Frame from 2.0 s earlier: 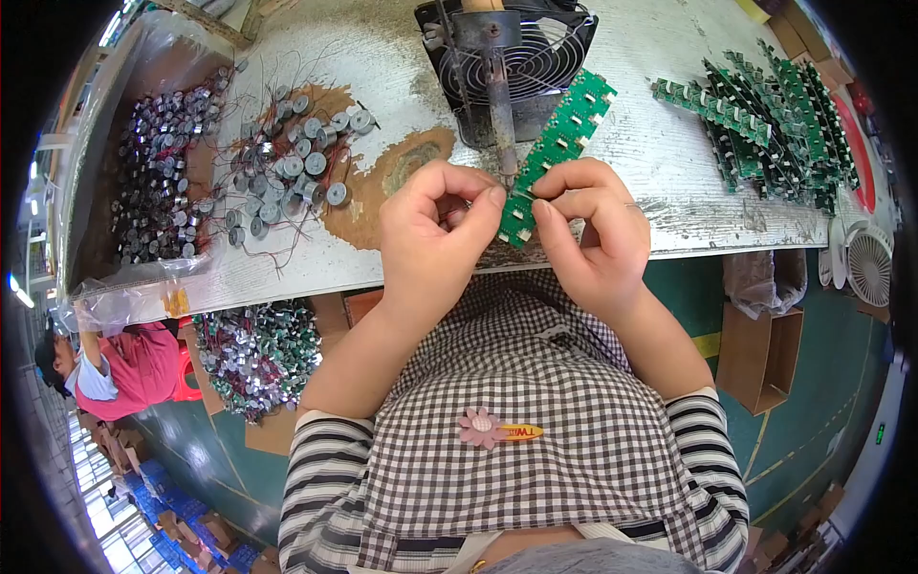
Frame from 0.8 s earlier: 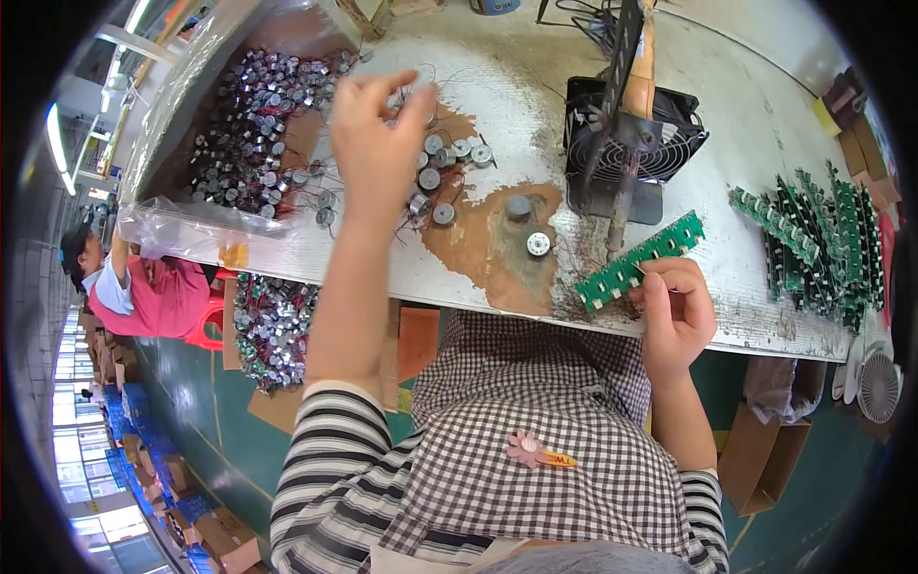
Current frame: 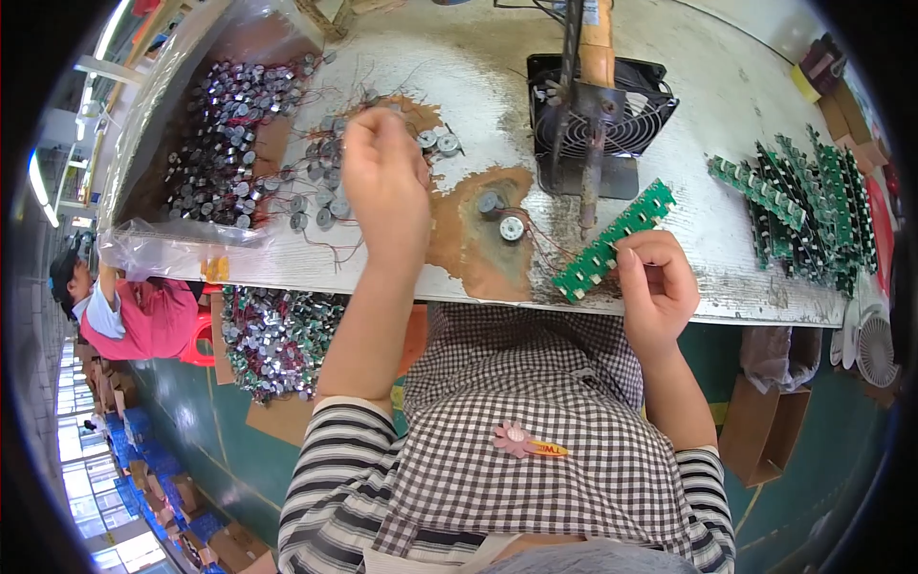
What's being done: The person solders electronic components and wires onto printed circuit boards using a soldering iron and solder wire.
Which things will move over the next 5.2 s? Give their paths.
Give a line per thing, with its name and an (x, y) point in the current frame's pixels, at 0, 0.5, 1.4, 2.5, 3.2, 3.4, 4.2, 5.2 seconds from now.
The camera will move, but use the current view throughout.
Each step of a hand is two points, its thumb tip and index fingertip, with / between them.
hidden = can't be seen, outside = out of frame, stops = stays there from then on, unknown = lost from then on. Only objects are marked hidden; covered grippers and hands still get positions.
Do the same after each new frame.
green circuit board strip: (614, 241) (614, 240) hidden (612, 230) (599, 253) (600, 253) (598, 252) (589, 254)
thin solder wire: (617, 247) (619, 258) hidden (595, 254) (617, 251) (620, 252) (615, 247) (601, 263)
round metal component with wires: (428, 159) (500, 250) (528, 262) (525, 256) (507, 229) (507, 229) (507, 229) hidden
left hand: (395, 116)/(405, 120) (484, 213)/(486, 211) (567, 255)/(559, 252) (565, 253)/(558, 249) (382, 76)/(374, 64) (327, 68)/(324, 67) (314, 98)/(319, 99) (542, 247)/(542, 242)

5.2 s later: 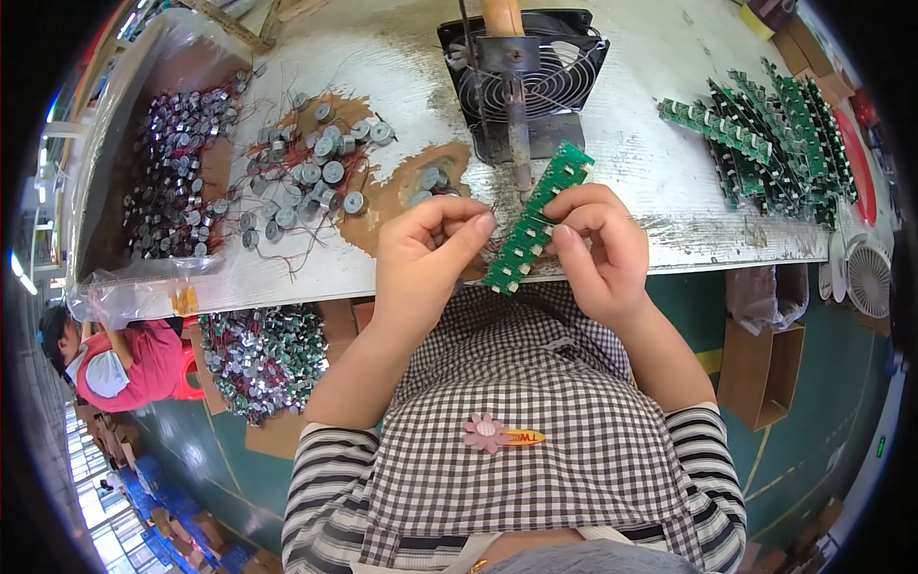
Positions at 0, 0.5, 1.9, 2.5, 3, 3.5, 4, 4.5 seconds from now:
green circuit board strip: (538, 218) (544, 213) (540, 211) (549, 232) (540, 238) (542, 237) (538, 238) (530, 243)
thin solder wire: (552, 225) (553, 227) (539, 218) (551, 212) (561, 207) (561, 208) (555, 218) (548, 229)
round metal component with wires: hidden hidden (467, 224) (495, 230) (479, 217) (479, 217) hidden hidden
round metal component with wires: hidden hidden hidden hidden hidden hidden (389, 262) (416, 255)
left hand: (486, 219)/(487, 214) (515, 220)/(509, 223) (515, 221)/(503, 220) (525, 238)/(518, 234) (292, 117)/(286, 119) (291, 137)/(287, 140) (393, 181)/(397, 179) (497, 226)/(496, 220)
right hand: (555, 230)/(562, 227) (558, 229)/(571, 228) (545, 226)/(560, 224) (573, 222)/(579, 220) (569, 213)/(574, 216) (565, 216)/(573, 220) (559, 223)/(572, 225) (554, 234)/(564, 232)

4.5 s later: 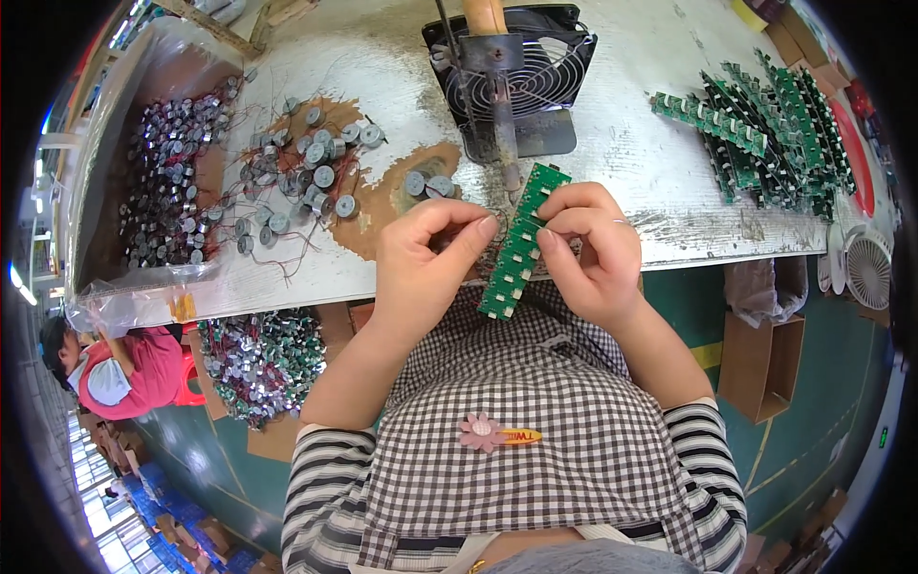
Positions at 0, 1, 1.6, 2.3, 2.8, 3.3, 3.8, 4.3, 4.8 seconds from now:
thin solder wire: (538, 227) (533, 229) (526, 216) (525, 211) (564, 206) (559, 204) (560, 209) (538, 221) (535, 224)
round metal component with wires: (408, 256) (461, 242) (459, 231) (458, 226) (465, 224) (472, 222) (472, 222) hidden hidden
round metal component with wires: hidden hidden hidden hidden hidden hidden (280, 181) (460, 294) hidden
left hand: (487, 225)/(486, 218) (504, 233)/(492, 231) (506, 219)/(494, 221) (504, 208)/(493, 208) (510, 231)/(496, 218) (268, 162)/(258, 162) (248, 116)/(258, 109) (483, 217)/(484, 222) (499, 229)/(499, 231)
right hand: (544, 231)/(554, 229) (539, 231)/(551, 229) (535, 222)/(547, 222) (534, 221)/(544, 217) (564, 215)/(573, 213) (569, 208)/(575, 211) (569, 212)/(574, 214) (545, 227)/(551, 224) (544, 230)/(548, 225)

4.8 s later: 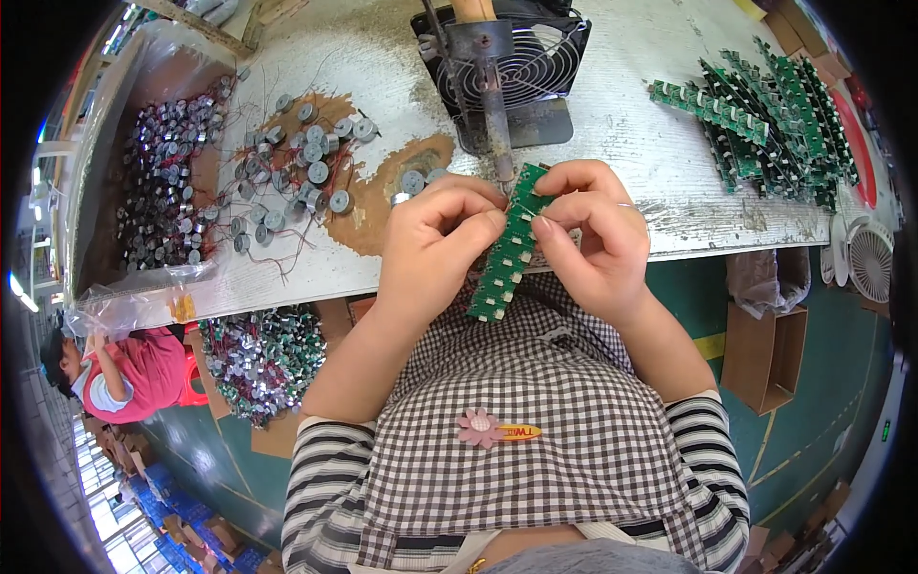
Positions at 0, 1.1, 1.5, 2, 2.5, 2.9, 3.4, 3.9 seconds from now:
green circuit board strip: (509, 243) (505, 250) (501, 252) (512, 248) (512, 249) (497, 256) stops
thin solder wire: (532, 215) (523, 214) (520, 220) (545, 206) (549, 202) (532, 210) (532, 225) (525, 213)
round metal component with wires: (340, 201) (340, 201) (340, 201) (340, 201) (367, 219) (417, 268) hidden hidden
left hand: (495, 221)/(495, 223) (496, 210)/(499, 217) (492, 215)/(492, 220) (360, 193)/(328, 201) (362, 185)/(359, 177) (417, 207)/(423, 207) (490, 207)/(484, 208) (500, 204)/(497, 208)
right hand: (541, 222)/(545, 216) (533, 222)/(541, 218) (527, 228)/(534, 225) (551, 215)/(555, 212) (555, 213)/(564, 211) (540, 221)/(546, 220) (537, 232)/(547, 228) (534, 223)/(541, 219)

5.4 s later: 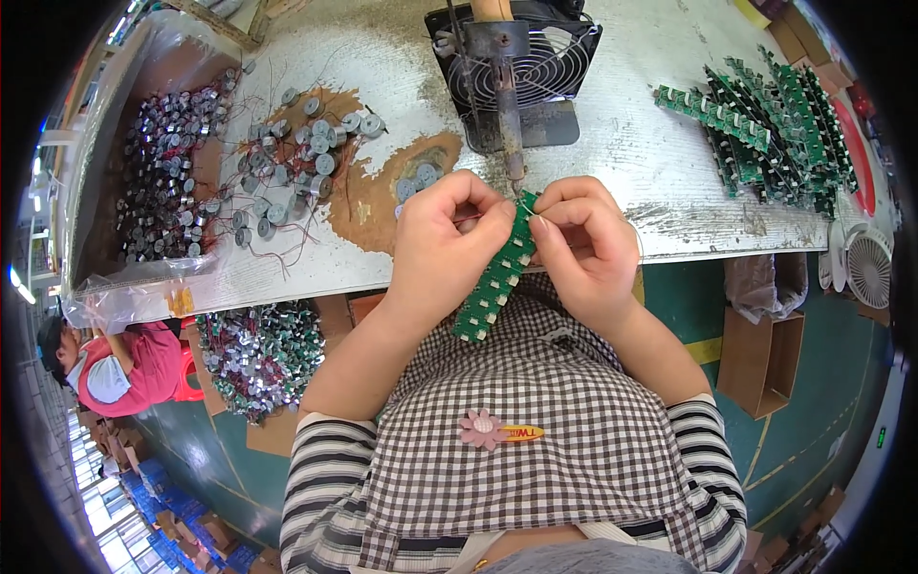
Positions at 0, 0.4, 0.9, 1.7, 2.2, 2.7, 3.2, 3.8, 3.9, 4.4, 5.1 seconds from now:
green circuit board strip: (499, 268) (496, 270) (509, 263) (381, 257) (372, 251) (388, 245) (364, 231) (297, 343) (230, 343) hidden hidden
thin solder wire: (529, 212) (528, 215) (551, 203) hidden hidden hidden hidden hidden hidden hidden hidden
left hand: (507, 207)/(498, 215) (506, 209)/(496, 217) (412, 253)/(433, 212) (333, 240)/(357, 231) (346, 242)/(372, 233) (354, 222)/(388, 227) (341, 233)/(369, 222) (282, 329)/(295, 324) (237, 340)/(241, 343) (191, 333)/(179, 335) (434, 292)/(426, 277)
right hand: (536, 223)/(546, 222) (531, 227)/(541, 225) (554, 211)/(561, 209) (391, 273)/(391, 263) (402, 245)/(399, 232) (387, 228)/(406, 220) (400, 242)/(412, 244) (386, 296)/(397, 285) (399, 299)/(409, 290) (460, 324)/(439, 311) (617, 225)/(630, 213)

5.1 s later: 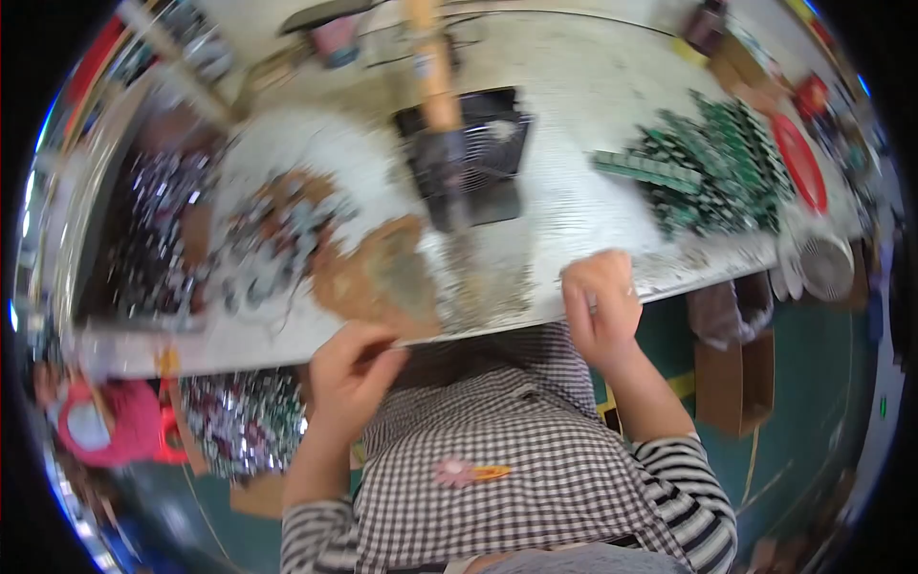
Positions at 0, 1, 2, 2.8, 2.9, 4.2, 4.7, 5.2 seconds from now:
green circuit board strip: (648, 169) (522, 282) (547, 229) (535, 221) (534, 222) (516, 207) (518, 216) (522, 218)
left hand: (410, 354)/(403, 341) (518, 311)/(523, 330) (222, 218)/(227, 219) (474, 293)/(478, 298) (475, 294)/(478, 299) (465, 287)/(469, 293) (470, 289)/(471, 296) (472, 291)/(473, 298)
right hand: (566, 286)/(576, 275) (542, 349)/(558, 339) (557, 272)/(555, 275) (520, 295)/(531, 295) (520, 296)/(532, 296) (502, 292)/(516, 290) (504, 297)/(517, 295) (504, 300)/(516, 296)

